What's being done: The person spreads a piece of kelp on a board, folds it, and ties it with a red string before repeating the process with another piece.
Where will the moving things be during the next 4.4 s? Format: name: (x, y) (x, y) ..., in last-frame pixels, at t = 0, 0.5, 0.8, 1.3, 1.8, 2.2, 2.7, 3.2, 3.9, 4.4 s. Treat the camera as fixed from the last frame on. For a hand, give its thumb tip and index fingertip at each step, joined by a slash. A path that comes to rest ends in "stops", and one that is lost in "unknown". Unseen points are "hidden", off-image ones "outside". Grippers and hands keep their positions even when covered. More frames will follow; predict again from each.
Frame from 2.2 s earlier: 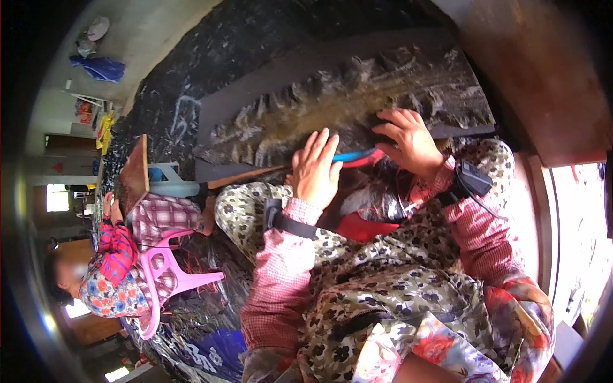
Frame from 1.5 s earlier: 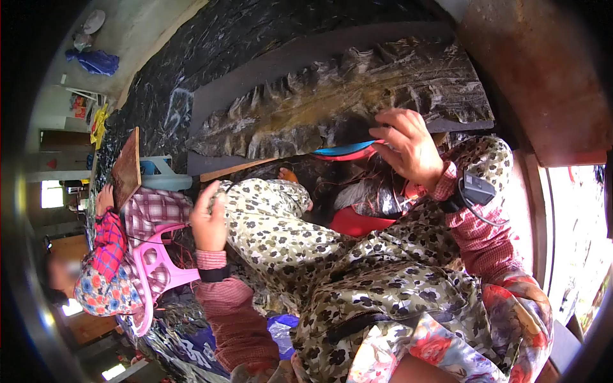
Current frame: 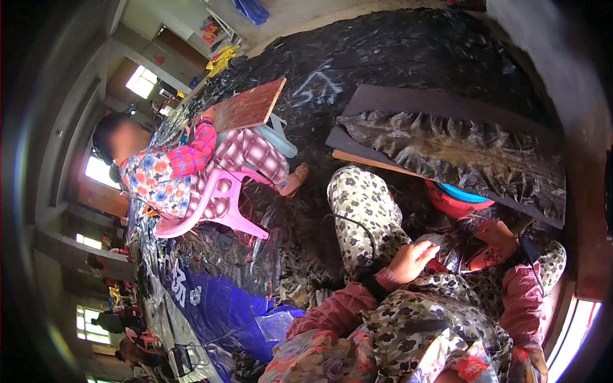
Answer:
long olive-brown kelp sheet: (455, 151) (455, 151) (455, 151) (479, 162) (491, 165) (461, 143) (470, 135) (476, 147) (480, 139) (484, 167)
left hand: (433, 253)/(432, 249) (441, 258)/(441, 255) (441, 258)/(441, 253) (435, 259)/(435, 255) (446, 258)/(446, 253) (463, 179)/(462, 170) (515, 153)/(509, 137) (502, 99)/(515, 100) (569, 173)/(570, 156) (485, 180)/(483, 163)
right hand: (480, 239)/(479, 232) (530, 233)/(526, 236) (552, 214)/(543, 209) (578, 227)/(561, 213) (605, 198)/(598, 195) (517, 194)/(522, 176) (561, 197)/(573, 177) (570, 195)/(571, 180) (562, 177)/(568, 154) (602, 224)/(600, 224)

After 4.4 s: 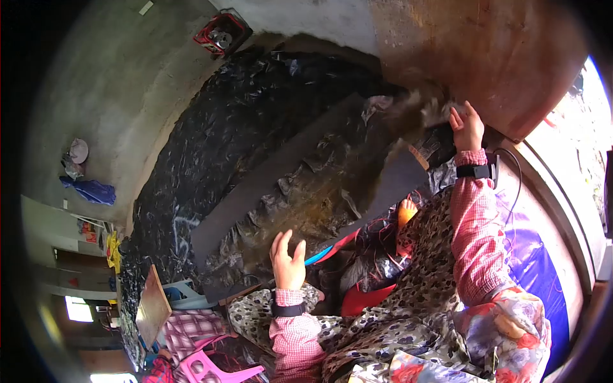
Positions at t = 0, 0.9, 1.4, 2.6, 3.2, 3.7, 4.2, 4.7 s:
long olive-brown kelp sheet: (321, 196) (300, 203) stops
long olive-brown kelp sheet: hidden hidden hidden hidden (289, 359) (245, 373) (221, 377) outside
left hand: (302, 244)/(290, 232) (300, 259)/(291, 247) (236, 338)/(233, 332) (302, 338)/(300, 336) (274, 364)/(271, 362) outside outside outside
right hand: (464, 103)/(464, 101) (366, 214)/(364, 208) (356, 269)/(350, 257) (388, 259)/(389, 255) (383, 267)/(385, 265) (370, 262)/(370, 257) (349, 265)/(349, 259) (257, 318)/(258, 310)

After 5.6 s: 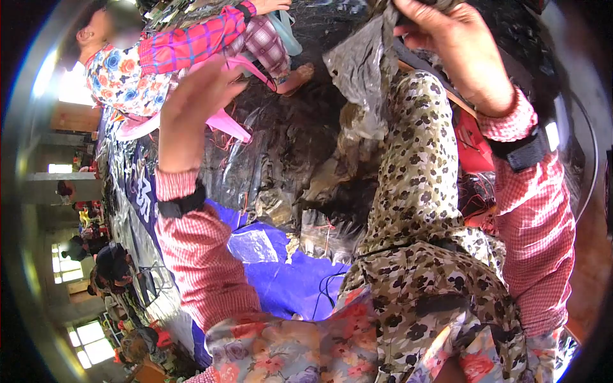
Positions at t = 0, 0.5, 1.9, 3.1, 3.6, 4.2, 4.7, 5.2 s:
long olive-brown kelp sheet: (364, 96) (430, 58) (526, 100) (546, 101) (509, 112) (509, 112) (509, 110) (526, 108)
left hand: (220, 87)/(229, 66) (347, 175)/(340, 163) (463, 51)/(460, 42) (456, 24)/(451, 18) (436, 67)/(426, 63) (436, 62)/(443, 48) (377, 32)/(378, 24) (417, 45)/(414, 38)

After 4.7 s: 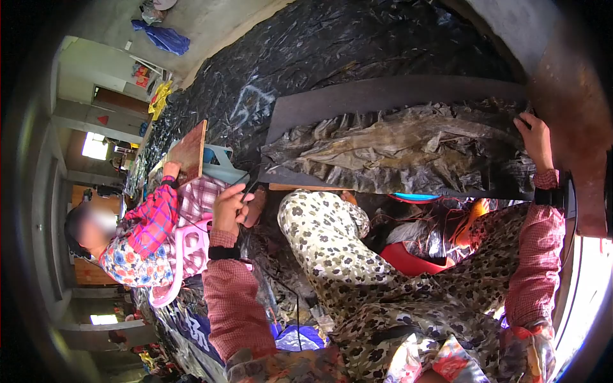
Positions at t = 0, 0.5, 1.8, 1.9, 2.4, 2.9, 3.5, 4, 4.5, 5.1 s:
long olive-brown kelp sheet: (397, 146) (394, 149) (389, 148) (388, 142) (402, 144) (412, 144) (397, 147) (400, 147) (410, 146) (469, 142)
left hand: (241, 203)/(244, 186) (275, 181)/(271, 175) (258, 160)/(262, 156) (256, 150)/(258, 146) (304, 161)/(307, 146) (288, 164)/(293, 158) (312, 170)/(309, 153) (308, 170)/(306, 152) (301, 163)/(299, 148) (469, 156)/(471, 144)
right hand: (519, 120)/(522, 115) (511, 124)/(515, 120) (512, 118)/(515, 112) (505, 117)/(507, 110) (505, 125)/(513, 124) (497, 117)/(500, 116) (509, 131)/(511, 124) (519, 132)/(521, 128) (517, 129)/(519, 125) (543, 171)/(546, 159)

